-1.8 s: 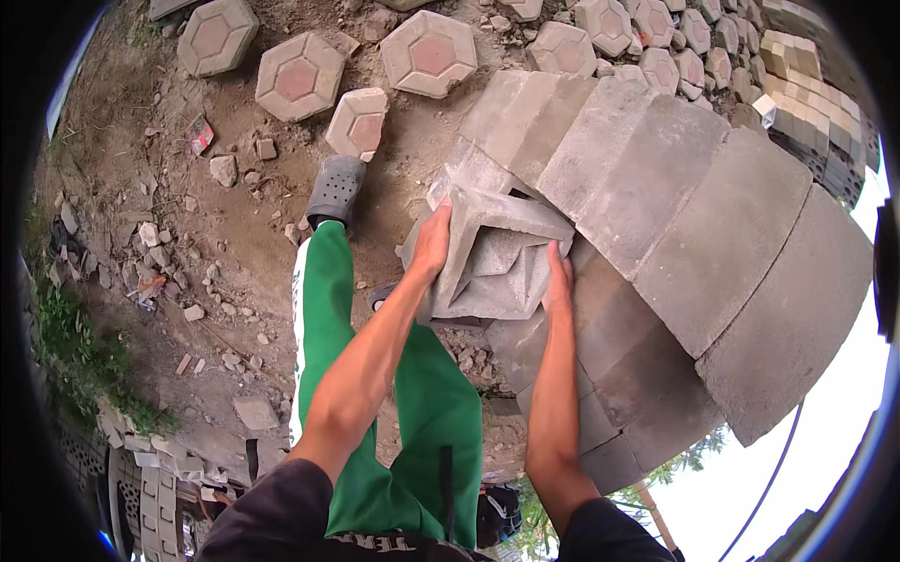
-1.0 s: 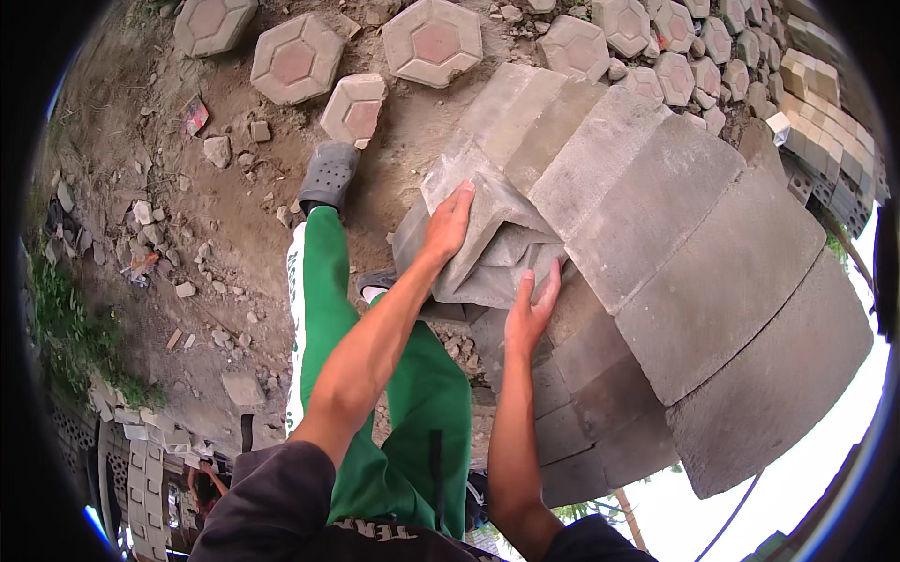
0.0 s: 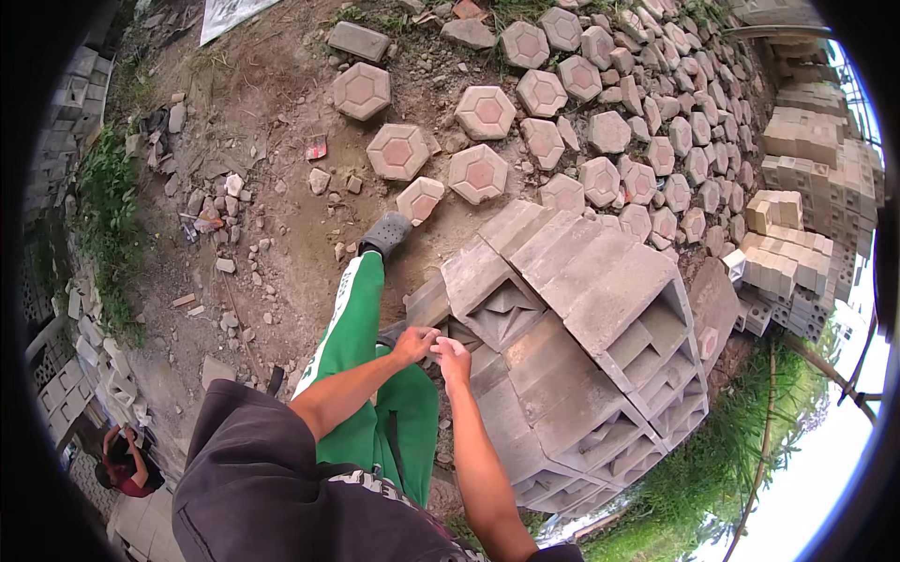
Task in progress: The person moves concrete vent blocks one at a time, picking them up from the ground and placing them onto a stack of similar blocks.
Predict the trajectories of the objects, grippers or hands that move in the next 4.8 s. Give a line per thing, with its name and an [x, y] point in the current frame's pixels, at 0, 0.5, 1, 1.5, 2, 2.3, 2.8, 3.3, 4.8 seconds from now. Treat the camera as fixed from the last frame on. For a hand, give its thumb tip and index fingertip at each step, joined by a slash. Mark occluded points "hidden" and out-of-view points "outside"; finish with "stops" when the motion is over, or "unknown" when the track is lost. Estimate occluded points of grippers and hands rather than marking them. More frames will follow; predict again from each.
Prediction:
left hand: [437, 332]/[437, 330] [394, 414]/[378, 411] [313, 426]/[325, 418] [154, 343]/[160, 330] [102, 223]/[112, 216] unknown
right hand: [441, 339]/[439, 338] [405, 406]/[404, 405] [335, 424]/[331, 412] [162, 334]/[180, 334] [120, 218]/[135, 209] [93, 75]/[105, 66] unknown

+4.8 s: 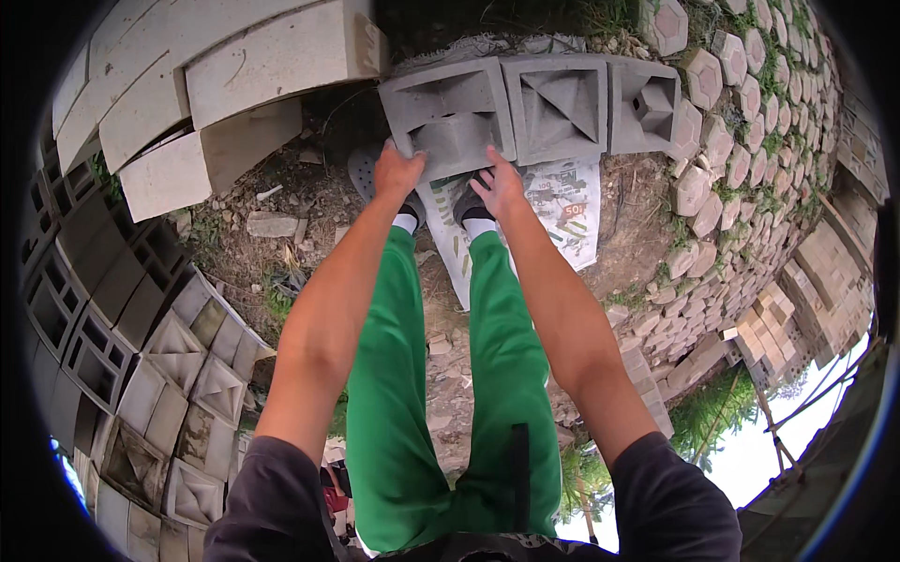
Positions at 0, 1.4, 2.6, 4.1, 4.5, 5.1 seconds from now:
gray concrete vent block with square openings: [447, 119] [429, 149] outside [567, 543] [533, 522] [558, 505]
left hand: [424, 154]/[396, 143] [364, 114]/[383, 131] outside/[620, 492] [627, 519]/[607, 513] [578, 510]/[561, 501] [588, 498]/[575, 491]
right hand: [483, 150]/[488, 158] [511, 188]/[486, 174] [740, 509]/[700, 487] [548, 538]/[553, 518] [502, 511]/[505, 503] [535, 495]/[534, 491]

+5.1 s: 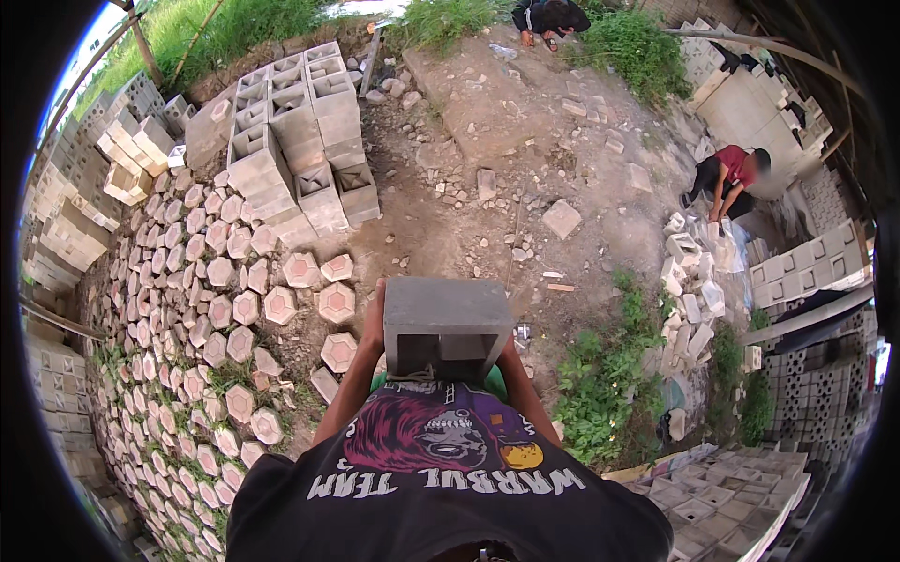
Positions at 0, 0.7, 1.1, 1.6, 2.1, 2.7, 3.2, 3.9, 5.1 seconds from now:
gray concrete vent block with square openings: [446, 327] [411, 180] [384, 142] [332, 132] [314, 162] [306, 166] [308, 167] [307, 164] [325, 137]
left hand: [379, 281]/[406, 290] [352, 193]/[372, 197] [341, 169]/[358, 179] [332, 188]/[342, 185] [316, 209]/[324, 201] [307, 208]/[312, 202] [311, 211]/[315, 204] [311, 202]/[317, 196] [394, 248]/[400, 242]
right hand: [483, 319]/[482, 305] [441, 171]/[430, 179] [412, 141]/[406, 152] [353, 128]/[356, 150] [328, 171]/[334, 172] [312, 172]/[312, 170] [336, 167]/[347, 178] [327, 167]/[338, 181] [365, 219]/[401, 243]

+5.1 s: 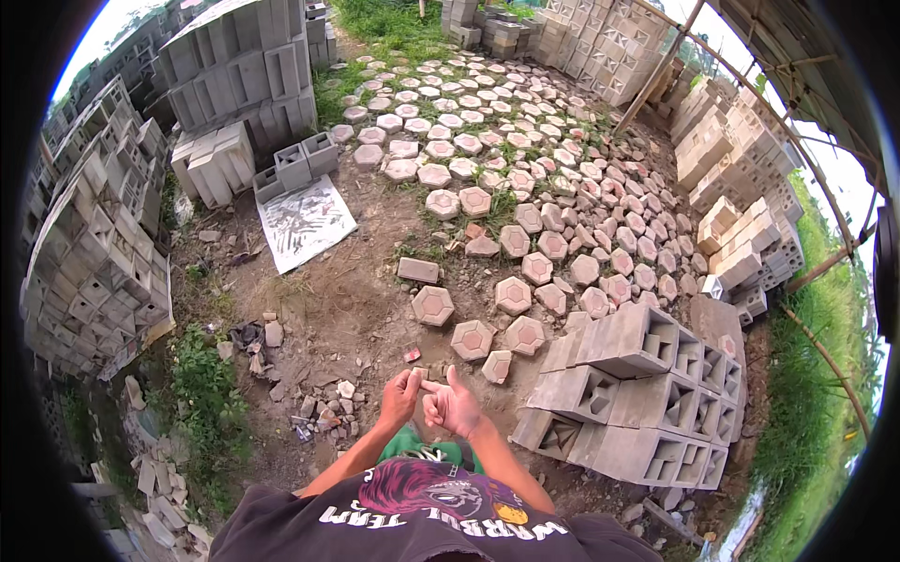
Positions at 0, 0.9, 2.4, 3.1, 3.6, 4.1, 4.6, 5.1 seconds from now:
weathered concrete vent block with square openings: [267, 184] [267, 184] [267, 184] [267, 184] [266, 185] [268, 187] [239, 141] [235, 88]
left hand: [416, 374]/[419, 388] [311, 238]/[314, 242] [209, 126]/[205, 128] [225, 153]/[224, 160] [258, 196]/[250, 202] [260, 196]/[255, 197] [228, 153]/[224, 155] [233, 80]/[239, 93]
right hand: [457, 367]/[414, 383] [326, 204]/[305, 240] [221, 111]/[228, 114] [258, 141]/[254, 146] [276, 196]/[282, 204] [280, 202]/[289, 204] [248, 162]/[259, 165] [251, 100]/[257, 102]

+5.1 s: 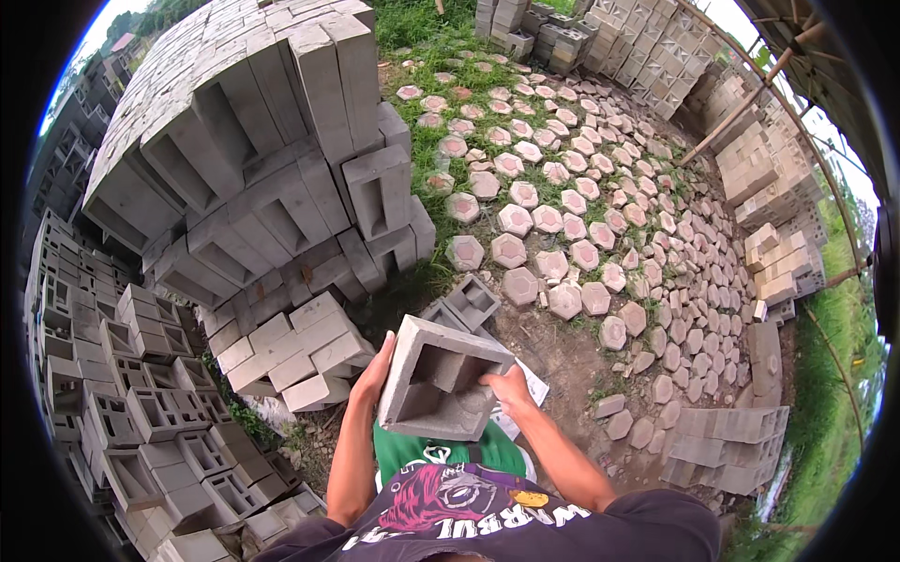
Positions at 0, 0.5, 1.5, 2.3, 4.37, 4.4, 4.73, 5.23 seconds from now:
weathered concrete vent block with square openings: [443, 379] [472, 388] [562, 500] [633, 556] [740, 508] [741, 506] [744, 493] [738, 482]
left hand: [394, 336]/[412, 350] [433, 331]/[458, 344] [602, 461]/[597, 478] [672, 532]/[656, 537] [749, 488]/[737, 493] [749, 486]/[737, 491] [740, 478]/[731, 485] [717, 478]/[712, 481]
right hand: [481, 380]/[485, 372] [581, 367]/[543, 367] [580, 520]/[580, 512] outside [730, 521]/[731, 515] [732, 519]/[733, 512] [746, 492]/[742, 488] [739, 475]/[730, 476]

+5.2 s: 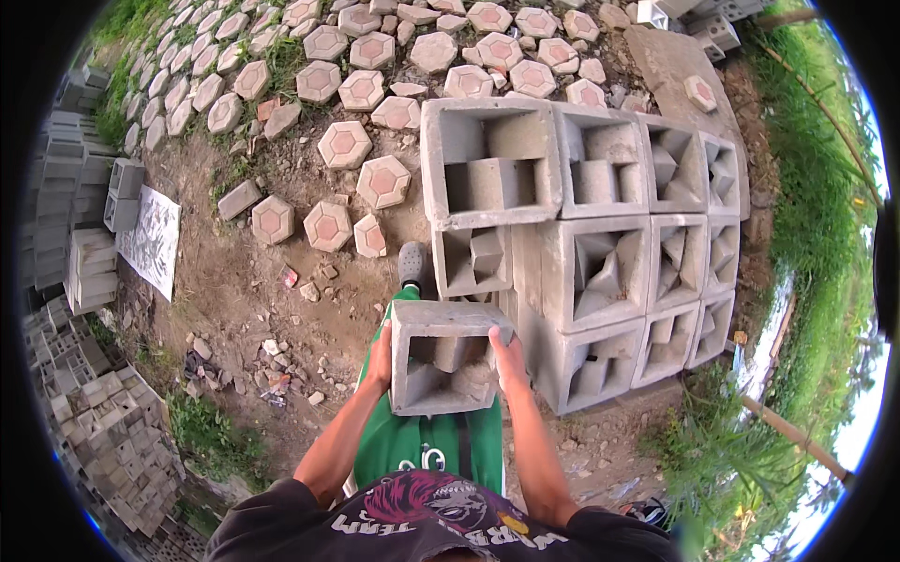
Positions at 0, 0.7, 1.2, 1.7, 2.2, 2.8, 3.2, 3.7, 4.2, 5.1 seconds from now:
weathered concrete vent block with square openings: [447, 357] [457, 267] [460, 267] [479, 261] [482, 250] [473, 254] [473, 254] [473, 254] [473, 254] hidden
left hand: [383, 323]/[408, 326] [417, 253]/[435, 268] [413, 244]/[431, 247] [428, 224]/[446, 229] [436, 277]/[427, 279] [444, 407]/[429, 401] [248, 440]/[251, 455] [207, 440]/[219, 442] [126, 378]/[124, 371] [58, 314]/[58, 313]
right hand: [493, 328]/[493, 322] [489, 227]/[511, 221] [486, 308]/[486, 318] [494, 285]/[491, 285] [488, 315]/[482, 313] [454, 404]/[455, 399] [274, 435]/[283, 432] [205, 425]/[220, 430] [121, 365]/[123, 357] [53, 292]/[55, 297]

